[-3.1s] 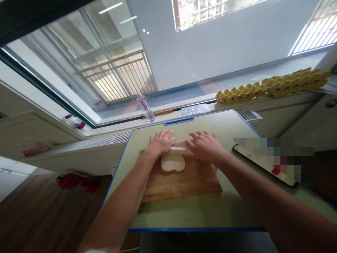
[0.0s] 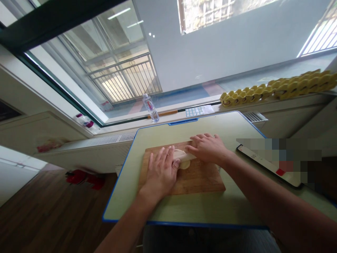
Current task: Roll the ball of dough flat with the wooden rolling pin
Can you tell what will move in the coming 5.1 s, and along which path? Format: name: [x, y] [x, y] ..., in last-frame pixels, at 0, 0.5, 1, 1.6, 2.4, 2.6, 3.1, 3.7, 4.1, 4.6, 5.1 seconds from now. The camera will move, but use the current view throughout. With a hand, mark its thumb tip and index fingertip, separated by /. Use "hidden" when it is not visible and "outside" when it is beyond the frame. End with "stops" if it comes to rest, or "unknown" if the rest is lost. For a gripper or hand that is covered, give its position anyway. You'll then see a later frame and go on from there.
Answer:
wooden rolling pin: [182, 157] [183, 157] [183, 154] [184, 156] [185, 161] [186, 158] [189, 153] [192, 159] [193, 155] [193, 153] [197, 161]
left hand: [178, 160]/[175, 147] [180, 162]/[173, 148] [178, 150]/[175, 142] [180, 160]/[176, 146] [179, 156]/[176, 146] [178, 147]/[175, 140] [181, 139]/[179, 134] [183, 151]/[184, 142] [182, 143]/[183, 135] [185, 139]/[185, 134] [186, 150]/[188, 142]
right hand: [187, 146]/[191, 139] [187, 144]/[191, 138] [188, 143]/[191, 138] [186, 147]/[190, 141] [185, 148]/[189, 139] [188, 142]/[193, 137] [192, 138]/[197, 135] [192, 143]/[192, 139] [196, 139]/[198, 136] [197, 138]/[199, 135] [198, 139]/[200, 133]

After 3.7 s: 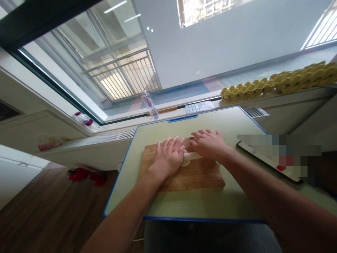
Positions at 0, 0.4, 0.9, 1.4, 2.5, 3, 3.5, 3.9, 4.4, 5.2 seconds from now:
wooden rolling pin: [191, 155] [192, 151] [192, 149] [196, 157] [196, 157] [195, 147] [194, 154] [194, 146] [194, 153] [192, 148]
left hand: [183, 147]/[183, 139] [181, 140]/[183, 132] [184, 135]/[184, 130] [185, 147]/[187, 139] [187, 145]/[190, 138] [187, 131]/[189, 127] [187, 142]/[190, 134] [187, 133]/[189, 128] [187, 145]/[186, 137] [188, 137]/[186, 131]
right hand: [192, 140]/[192, 135] [195, 135]/[197, 133] [196, 134]/[198, 131] [198, 135]/[200, 130] [200, 138]/[197, 132] [200, 134]/[200, 129] [198, 138]/[197, 132] stops

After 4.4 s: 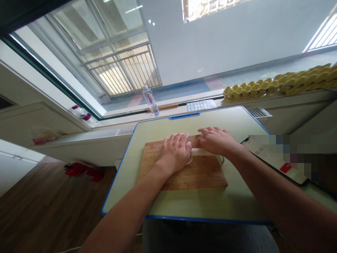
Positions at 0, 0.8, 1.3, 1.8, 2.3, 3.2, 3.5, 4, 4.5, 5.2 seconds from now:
wooden rolling pin: [196, 152] [194, 146] [196, 155] [190, 145] [186, 146] [185, 146] [186, 145] [187, 147] [187, 160] [187, 152]
left hand: [190, 143]/[188, 135] [190, 135]/[187, 129] [194, 157]/[185, 142] [185, 137]/[182, 131] [178, 140]/[176, 136] [177, 140]/[175, 134] [177, 138]/[180, 133] [178, 141]/[180, 135] [176, 159]/[177, 144] [175, 144]/[179, 143]
right hand: [200, 137]/[198, 132] [200, 136]/[199, 133] [197, 136]/[198, 130] [195, 134]/[197, 132] [192, 136]/[194, 135] [190, 136]/[192, 134] [189, 138]/[191, 135] [190, 144]/[190, 140] [193, 168]/[196, 151] [195, 158]/[197, 153]

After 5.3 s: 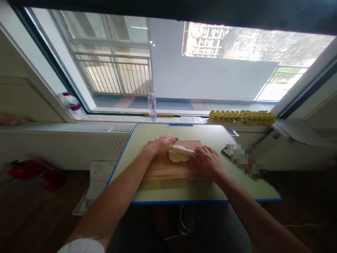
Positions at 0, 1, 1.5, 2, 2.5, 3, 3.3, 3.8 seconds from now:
wooden rolling pin: [189, 152] [179, 149] [182, 149] [183, 149] [185, 153] [189, 161] [183, 154] [186, 158]
wooden cutting board: [175, 160] [172, 159] [175, 158] [176, 158] [179, 165] [185, 181] [182, 179] [182, 176]
flattened piece of dough: [179, 154] [178, 154] [180, 154] [180, 153] [181, 158] [186, 169] [179, 164] [180, 163]
left hand: [175, 140]/[177, 141] [164, 137]/[164, 139] [164, 135]/[163, 139] unknown
right hand: [192, 156]/[194, 154] [192, 157]/[193, 153] [196, 156]/[194, 152] [200, 157]/[197, 154] [202, 160]/[198, 155] [204, 170]/[202, 162] [197, 159]/[193, 152] [196, 161]/[194, 158]

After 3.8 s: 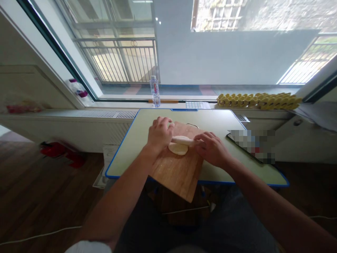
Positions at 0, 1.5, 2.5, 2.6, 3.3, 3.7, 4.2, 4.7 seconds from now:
wooden rolling pin: [185, 141] [185, 138] [182, 139] [182, 139] [184, 141] [186, 143] [191, 149] [187, 145]
left hand: [170, 125]/[171, 123] [176, 130]/[176, 126] [180, 128]/[178, 123] [179, 125]/[176, 122] [182, 132]/[176, 123] [182, 134]/[176, 124] [186, 147]/[180, 135] [184, 138]/[179, 129]
right hand: [195, 144]/[193, 141] [196, 128]/[194, 127] unknown

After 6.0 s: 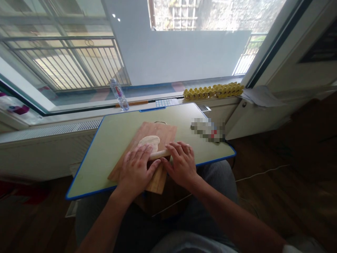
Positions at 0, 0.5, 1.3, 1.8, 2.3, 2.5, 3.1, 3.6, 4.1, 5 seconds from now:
wooden rolling pin: [158, 155] [155, 144] [155, 140] [155, 140] [155, 137] [156, 140] [157, 137] [158, 140] [158, 141] [159, 144]
left hand: [158, 160]/[153, 147] [147, 151]/[149, 131] [158, 147]/[146, 138] [149, 126]/[146, 127] [150, 126]/[147, 123] [151, 129]/[147, 124] [149, 130]/[149, 124] [151, 133]/[151, 127] [151, 135]/[151, 129] [151, 139]/[151, 133]
right hand: [163, 158]/[166, 147] [161, 145]/[167, 143] [161, 141]/[166, 137] [160, 134]/[166, 137] [162, 129]/[163, 124] [163, 131]/[164, 125] [157, 129]/[162, 122] [160, 131]/[163, 123] [162, 133]/[164, 126] [162, 136]/[164, 132]

